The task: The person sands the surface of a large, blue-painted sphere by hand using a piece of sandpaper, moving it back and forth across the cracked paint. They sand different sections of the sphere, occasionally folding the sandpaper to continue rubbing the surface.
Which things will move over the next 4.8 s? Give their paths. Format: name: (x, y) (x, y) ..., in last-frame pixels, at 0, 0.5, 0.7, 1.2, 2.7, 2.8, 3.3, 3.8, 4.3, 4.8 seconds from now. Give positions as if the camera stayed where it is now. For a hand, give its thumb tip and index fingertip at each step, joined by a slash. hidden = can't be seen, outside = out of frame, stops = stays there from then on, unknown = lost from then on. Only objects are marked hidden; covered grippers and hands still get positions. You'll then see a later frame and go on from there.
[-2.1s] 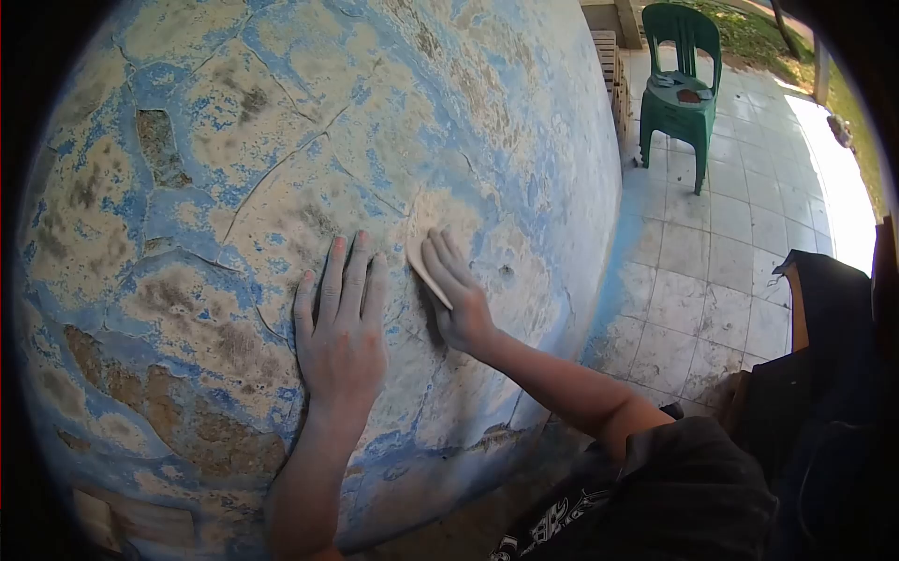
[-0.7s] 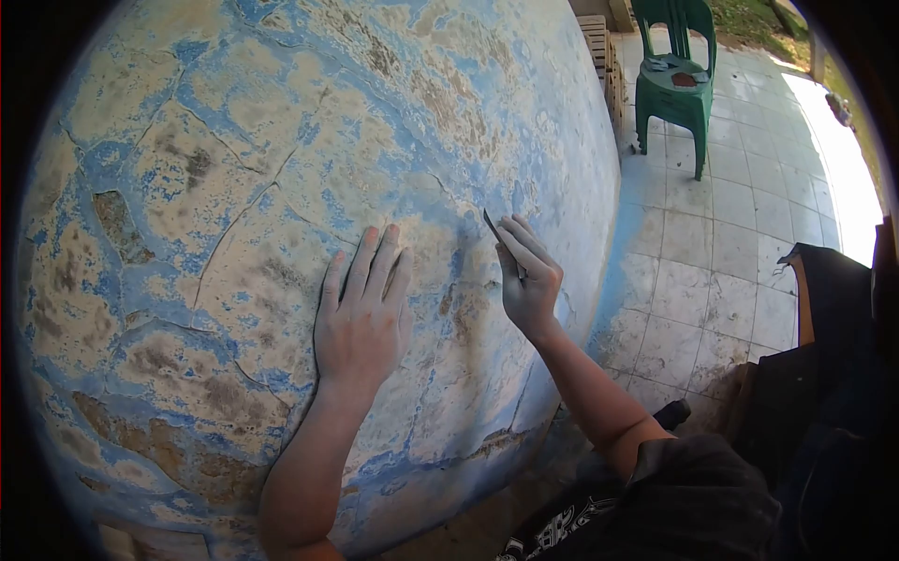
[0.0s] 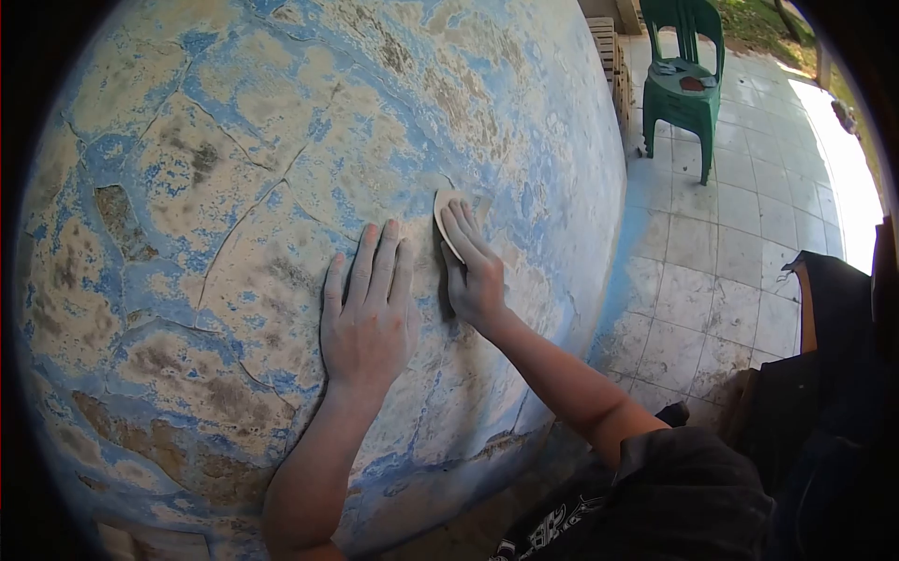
folded piece of sandpaper: (442, 219) (462, 227) (429, 236) (441, 267) (449, 244) (489, 213) (455, 204) (439, 204) (426, 244) (478, 223)
left hand: (405, 295)/(406, 247) (386, 289)/(381, 235) (395, 282)/(389, 229) unknown
right hand: (455, 250)/(444, 208) (470, 252)/(463, 213) (446, 268)/(434, 226) (451, 276)/(439, 252) (459, 264)/(451, 234) (486, 235)/(492, 209) (453, 237)/(458, 209) (443, 237)/(443, 203) (439, 264)/(432, 231) (482, 245)/(483, 216)

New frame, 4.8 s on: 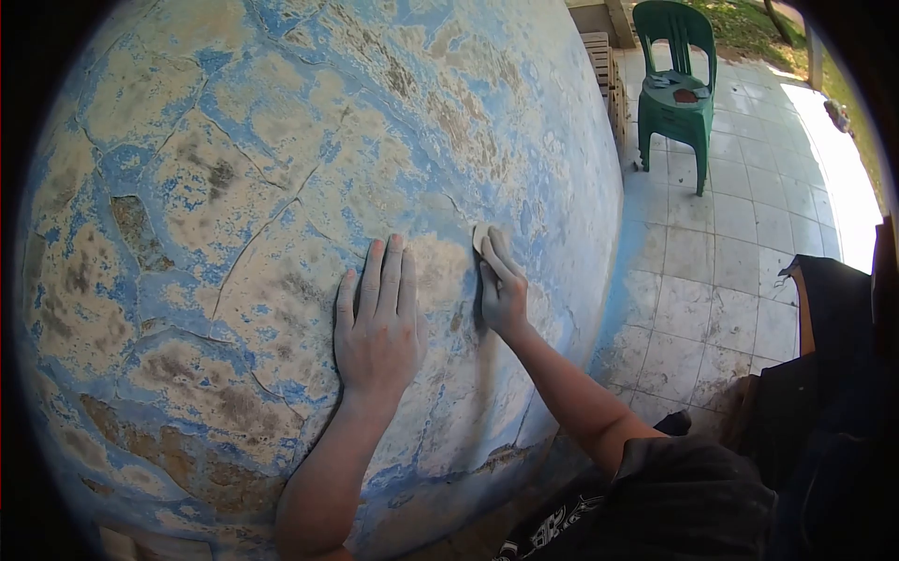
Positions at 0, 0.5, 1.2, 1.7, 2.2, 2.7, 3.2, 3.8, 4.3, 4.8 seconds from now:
folded piece of sandpaper: (479, 241) (462, 241) (496, 230) (452, 288) (512, 240) (478, 235) (434, 312) (489, 211) (448, 249) (439, 282)
left hand: (410, 300)/(404, 250) (415, 309)/(414, 265) (429, 321)/(428, 271) (431, 317)/(428, 271) (431, 320)/(428, 273) (426, 316)/(423, 269) (403, 306)/(397, 257) (406, 309)/(400, 260) (392, 289)/(388, 243) (399, 296)/(402, 257)
right hand: (483, 262)/(484, 234) (465, 269)/(465, 239) (494, 250)/(498, 224) (469, 301)/(459, 275) (499, 263)/(500, 237) (480, 262)/(482, 233) (454, 326)/(442, 296) (487, 233)/(489, 206) (455, 280)/(452, 246) (460, 294)/(451, 265)

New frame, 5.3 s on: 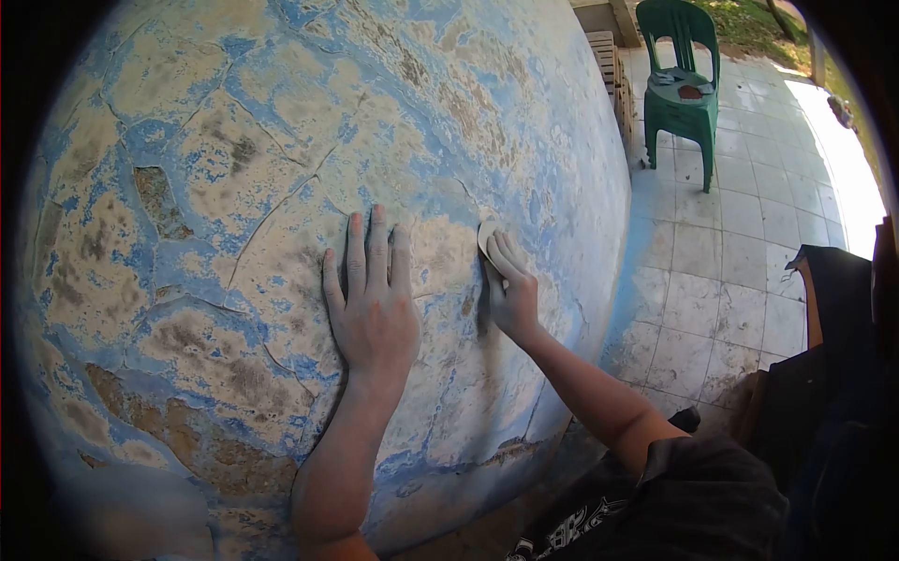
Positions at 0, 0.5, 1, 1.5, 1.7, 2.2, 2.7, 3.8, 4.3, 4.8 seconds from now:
folded piece of sandpaper: (485, 238) (456, 244) (458, 226) (437, 246) (429, 266) (467, 217) (430, 248) (425, 245) (429, 229) (395, 291)
left hand: (385, 284)/(395, 228) (398, 284)/(405, 234) (401, 285)/(407, 235) (403, 283)/(407, 235) (405, 280)/(407, 234) (410, 280)/(409, 233) (409, 281)/(398, 232) (405, 294)/(380, 221) (401, 312)/(374, 228) (389, 319)/(365, 252)
right hand: (489, 265)/(485, 238) (457, 265)/(456, 231) (462, 245)/(463, 213) (446, 268)/(441, 234) (445, 274)/(437, 241) (469, 243)/(468, 212) (442, 271)/(431, 240) (437, 266)/(425, 237) (436, 259)/(421, 229) (428, 291)/(403, 265)

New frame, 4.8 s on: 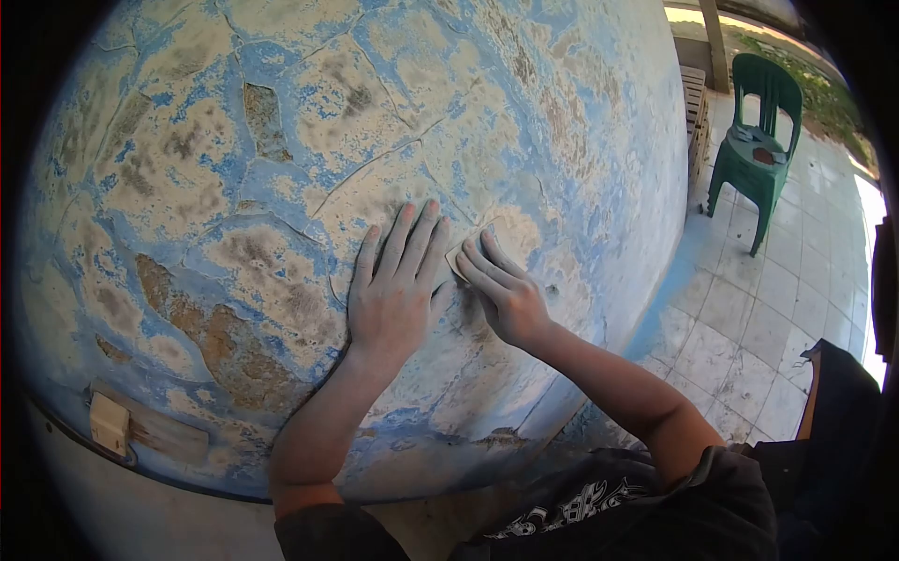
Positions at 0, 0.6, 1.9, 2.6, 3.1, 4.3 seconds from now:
folded piece of sandpaper: (457, 261) (470, 249) (467, 249) (488, 235) (464, 251) (465, 243)
right hand: (485, 269)/(471, 241) (477, 270)/(473, 240) (482, 271)/(473, 244) (491, 254)/(490, 225) (477, 266)/(473, 238) (472, 265)/(470, 235)

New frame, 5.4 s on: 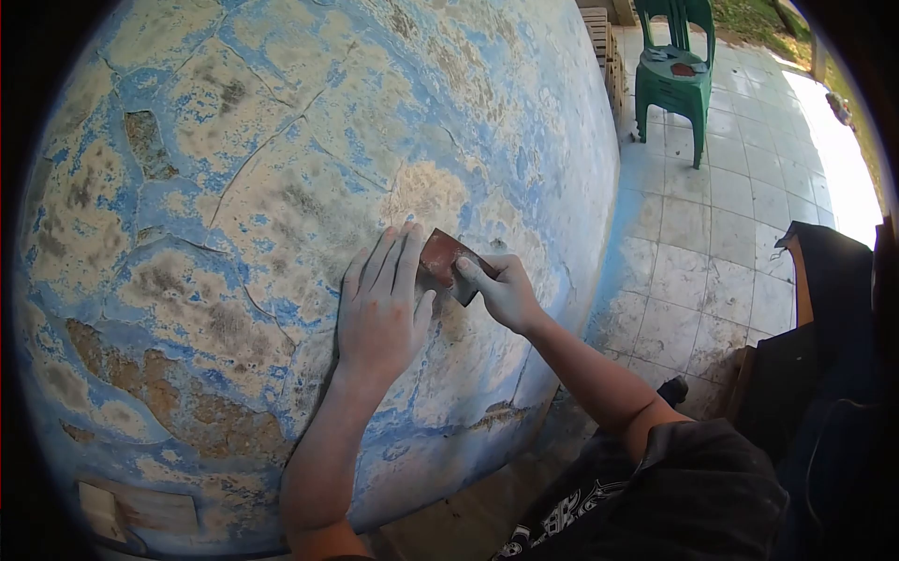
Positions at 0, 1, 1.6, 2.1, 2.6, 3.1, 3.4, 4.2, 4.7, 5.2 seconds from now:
folded piece of sandpaper: (452, 264) (461, 304) (496, 206) (452, 257) (486, 209) (474, 221) (487, 205) (463, 240) (472, 210) (456, 208)
left hand: (424, 297)/(416, 231) (436, 300)/(422, 276) (420, 308)/(416, 260) (418, 309)/(414, 268) (422, 243)/(426, 197) (424, 231)/(426, 189) (430, 235)/(433, 197) (430, 232)/(434, 191) (423, 226)/(426, 179) (429, 230)/(430, 187)
right hand: (460, 257)/(450, 282) (455, 312)/(444, 300) (505, 232)/(495, 205) (475, 264)/(444, 231) (499, 232)/(485, 192) (474, 227)/(473, 202) (485, 215)/(486, 190) (467, 248)/(460, 222) (475, 224)/(470, 197) (464, 229)/(455, 200)

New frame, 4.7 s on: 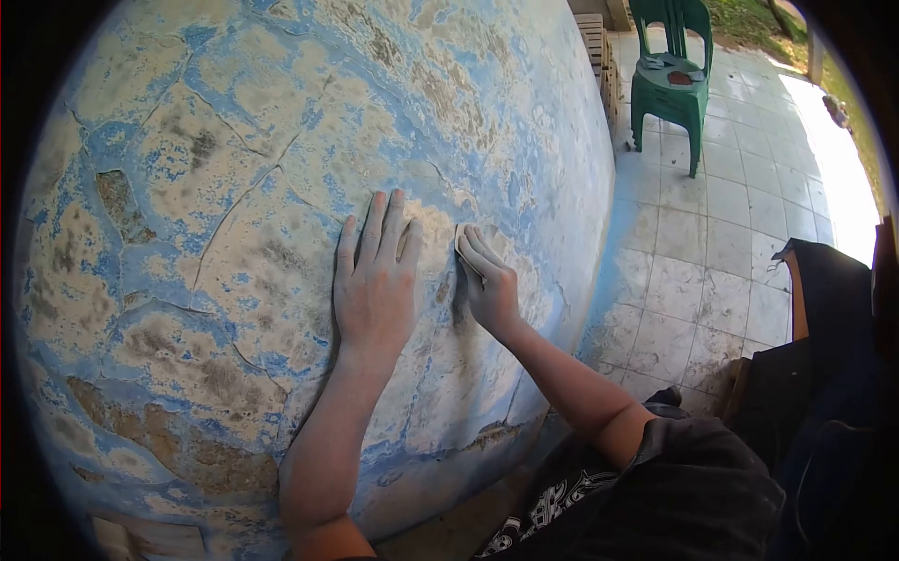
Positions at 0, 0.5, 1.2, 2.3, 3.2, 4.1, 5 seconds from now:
folded piece of sandpaper: (461, 245) (444, 244) (430, 277) (459, 250) (448, 285) (482, 219) (457, 282)
left hand: (410, 267)/(412, 219) (417, 270)/(416, 227) (410, 274)/(405, 216) (423, 281)/(432, 243) (423, 287)/(432, 233) (422, 292)/(422, 226) (427, 281)/(430, 228)
right hand: (464, 259)/(459, 232) (453, 266)/(443, 237) (448, 293)/(431, 266) (469, 270)/(462, 247) (443, 281)/(434, 245) (478, 246)/(477, 218) (461, 284)/(447, 256)

